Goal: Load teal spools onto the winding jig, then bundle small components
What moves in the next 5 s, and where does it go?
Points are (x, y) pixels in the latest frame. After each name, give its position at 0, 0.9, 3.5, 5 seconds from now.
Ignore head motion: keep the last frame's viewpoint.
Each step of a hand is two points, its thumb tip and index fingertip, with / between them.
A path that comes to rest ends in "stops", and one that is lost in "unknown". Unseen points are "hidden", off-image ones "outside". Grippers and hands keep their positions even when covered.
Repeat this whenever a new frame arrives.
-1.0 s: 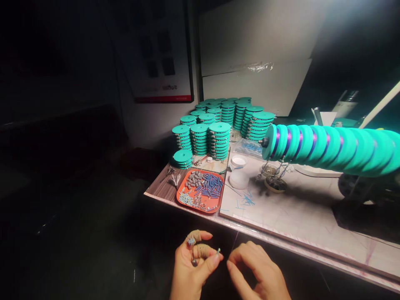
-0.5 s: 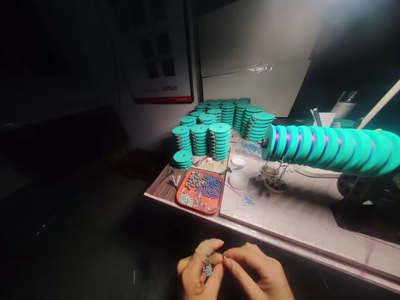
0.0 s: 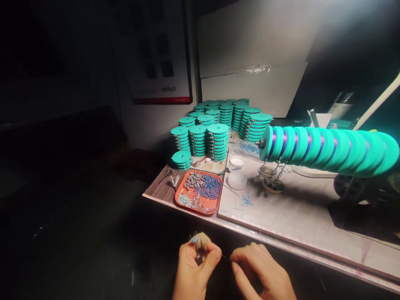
bundle of small pale blue components: (195, 240) (209, 247) (205, 243) (213, 250)
left hand: (220, 248)/(213, 254) (218, 246)/(216, 254) (213, 241)/(211, 257) (218, 252)/(220, 256)
right hand: (236, 264)/(234, 268) (229, 265)/(225, 275) unknown

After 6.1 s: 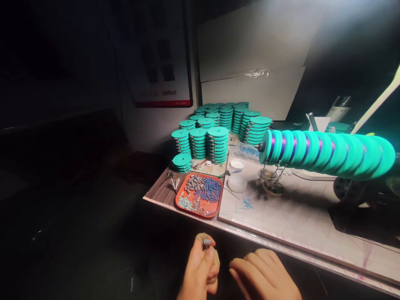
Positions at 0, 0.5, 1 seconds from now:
left hand: (213, 241)/(214, 246) (221, 248)/(215, 262) (220, 250)/(215, 262)
right hand: (236, 265)/(232, 270) (239, 272)/(231, 269) (239, 273)/(230, 268)

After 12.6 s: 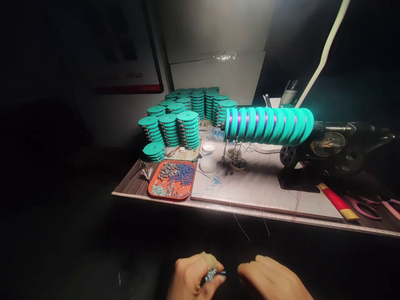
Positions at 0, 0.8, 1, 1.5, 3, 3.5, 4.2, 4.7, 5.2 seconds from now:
bundle of small pale blue components: (211, 274) (209, 281) (209, 282) (192, 227) (165, 259) (172, 254) (176, 262) (189, 264) (195, 262)
small blue tube: (223, 272) (220, 281) (219, 283) (205, 232) (190, 256) (194, 253) (196, 254) (200, 254) hidden

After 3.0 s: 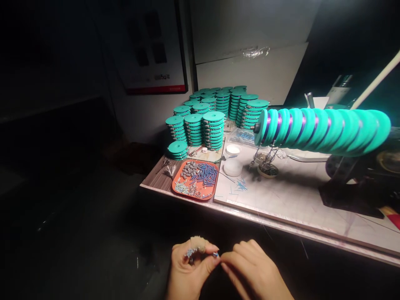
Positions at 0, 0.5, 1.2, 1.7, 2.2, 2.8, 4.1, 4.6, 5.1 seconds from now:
bundle of small pale blue components: (191, 253) (196, 250) (200, 258) (213, 263) (219, 262) (222, 260) (202, 233) (204, 237) (204, 238)
small blue tube: (216, 255) (218, 253) (221, 255) (225, 255) hidden hidden (245, 232) hidden hidden
left hand: (219, 257)/(217, 253) (221, 253)/(218, 251) (218, 256)/(222, 255) (219, 255)/(228, 259) (221, 256)/(231, 264) (218, 257)/(229, 266) (213, 235)/(215, 235) (212, 234)/(212, 248) (215, 237)/(213, 250)
right hand: (228, 259)/(225, 269) (237, 255)/(231, 259) (234, 253)/(229, 261) (239, 254)/(237, 261) (237, 255)/(234, 266) (238, 257)/(236, 266) (234, 250)/(229, 250) unknown

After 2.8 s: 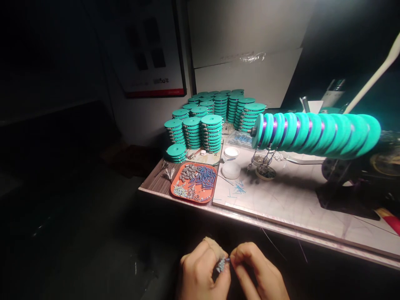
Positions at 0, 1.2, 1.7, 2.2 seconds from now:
bundle of small pale blue components: (221, 265) (201, 237) (203, 241) (203, 242)
left hand: (218, 262)/(229, 271) (212, 239)/(214, 239) (211, 238)/(211, 252) (214, 242)/(212, 254)
right hand: (237, 262)/(235, 271) (233, 255)/(228, 255) unknown

